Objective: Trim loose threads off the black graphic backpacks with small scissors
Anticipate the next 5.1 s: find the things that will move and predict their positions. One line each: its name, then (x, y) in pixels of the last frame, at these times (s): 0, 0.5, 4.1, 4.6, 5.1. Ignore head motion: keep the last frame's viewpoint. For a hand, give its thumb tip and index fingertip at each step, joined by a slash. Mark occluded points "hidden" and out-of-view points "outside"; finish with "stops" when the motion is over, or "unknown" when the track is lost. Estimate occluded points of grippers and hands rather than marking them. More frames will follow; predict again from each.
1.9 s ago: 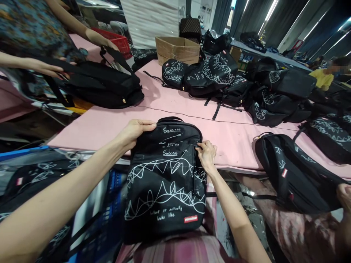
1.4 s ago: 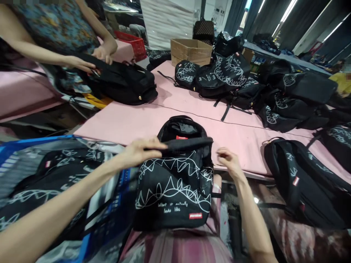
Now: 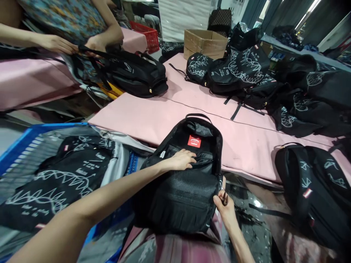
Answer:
black backpack with white graphics: (181, 179) (180, 176) hidden (238, 163) (220, 160)
small black thread scissors: (224, 197) (234, 181) (257, 175) (238, 190) hidden
left hand: (190, 168)/(195, 165) (190, 148)/(194, 146) unknown
right hand: (215, 196)/(220, 202) (227, 178)/(224, 177) (249, 167)/(242, 167) (228, 194)/(230, 187) (214, 203)/(212, 199)

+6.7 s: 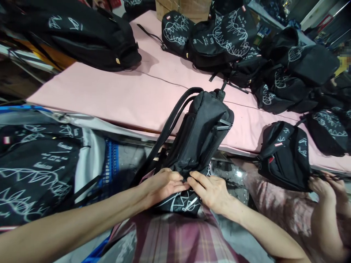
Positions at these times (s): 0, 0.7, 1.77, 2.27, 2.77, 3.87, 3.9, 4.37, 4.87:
black backpack with white graphics: (195, 150) (195, 153) (194, 159) (152, 152) (185, 149) (192, 149) (193, 149) (204, 152) (211, 152)
small black thread scissors: hidden (201, 195) (206, 172) (199, 173) (193, 173) (201, 165) (202, 165) (216, 184) (215, 180)
right hand: (198, 187)/(189, 180) (197, 190)/(190, 190) (205, 165)/(197, 164) (193, 145)/(187, 146) (196, 170)/(185, 160) (195, 170)/(196, 167) (196, 171)/(197, 168) (215, 182)/(212, 181) (211, 195)/(207, 194)

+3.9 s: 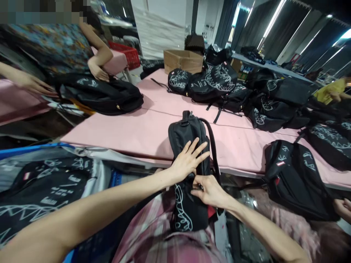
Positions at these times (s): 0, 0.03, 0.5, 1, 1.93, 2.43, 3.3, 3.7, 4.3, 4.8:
black backpack with white graphics: (189, 172) (190, 171) (200, 173) (207, 173) (208, 174) (217, 133) (214, 126) (199, 136) (201, 130) (195, 136)
small black thread scissors: (197, 187) (199, 187) (213, 206) (212, 202) (210, 196) (233, 213) (252, 118) (266, 102) (252, 105) (262, 90)
left hand: (194, 169)/(208, 153) (195, 169)/(209, 154) (204, 184)/(207, 182) (200, 211)/(202, 208) (205, 136)/(198, 133) unknown
right hand: (192, 193)/(193, 190) (193, 193)/(194, 191) (212, 204)/(209, 203) (209, 220)/(206, 221) (215, 196)/(209, 193) (223, 203)/(220, 205) (244, 116)/(244, 117) (258, 97)/(258, 102) (249, 107)/(249, 112) (242, 87)/(235, 98)

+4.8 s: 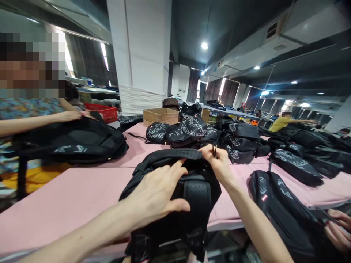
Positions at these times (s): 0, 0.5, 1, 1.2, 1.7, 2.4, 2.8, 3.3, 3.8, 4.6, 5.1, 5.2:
black backpack with white graphics: (170, 201) (174, 204) (174, 212) (173, 209) (181, 189) (178, 189) (175, 195) (181, 190) (166, 246) (168, 238) (170, 235) (169, 232)
small black thread scissors: (214, 152) (190, 158) (189, 154) (200, 157) (229, 166) (211, 172) (215, 178) (242, 174) (195, 233) (197, 224) (207, 181) (207, 182)
left hand: (188, 199)/(185, 173) (201, 223)/(195, 185) (200, 247)/(176, 227) (185, 214)/(183, 205) (195, 153)/(179, 157) unknown
right hand: (200, 152)/(199, 159) (184, 166)/(185, 167) (183, 156)/(192, 162) (186, 149)/(189, 155) (217, 166)/(216, 174) (199, 174)/(199, 177) (202, 178)/(204, 182) (226, 169)/(224, 170) (187, 230)/(190, 237) (190, 225)/(194, 235) (201, 179)/(202, 184) (201, 180)/(202, 185)

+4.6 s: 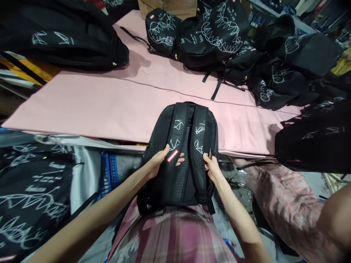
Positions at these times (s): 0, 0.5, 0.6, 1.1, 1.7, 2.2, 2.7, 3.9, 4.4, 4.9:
black backpack with white graphics: (182, 157) (184, 155) (183, 153) (187, 144) (193, 144) (193, 148) (193, 150) (190, 157) (182, 157) (174, 154)
small black thread scissors: (210, 155) (228, 120) (228, 121) (233, 125) (238, 129) (234, 132) (234, 133) (234, 135) (222, 104) (198, 98)
left hand: (170, 144)/(181, 152) (188, 92)/(190, 91) (198, 91)/(200, 89) (223, 105)/(216, 106) (224, 106)/(216, 107) (223, 112)/(214, 111) (222, 115)/(213, 116) (172, 148)/(174, 132) (154, 90)/(156, 95) (143, 99)/(155, 107)
right hand: (203, 154)/(206, 160) (221, 115)/(221, 121) (221, 117)/(221, 122) (229, 123)/(221, 129) (236, 126)/(229, 132) (230, 129)/(227, 134) (227, 131)/(227, 138) (227, 133)/(226, 138) (210, 103)/(206, 101) (191, 98)/(190, 96)

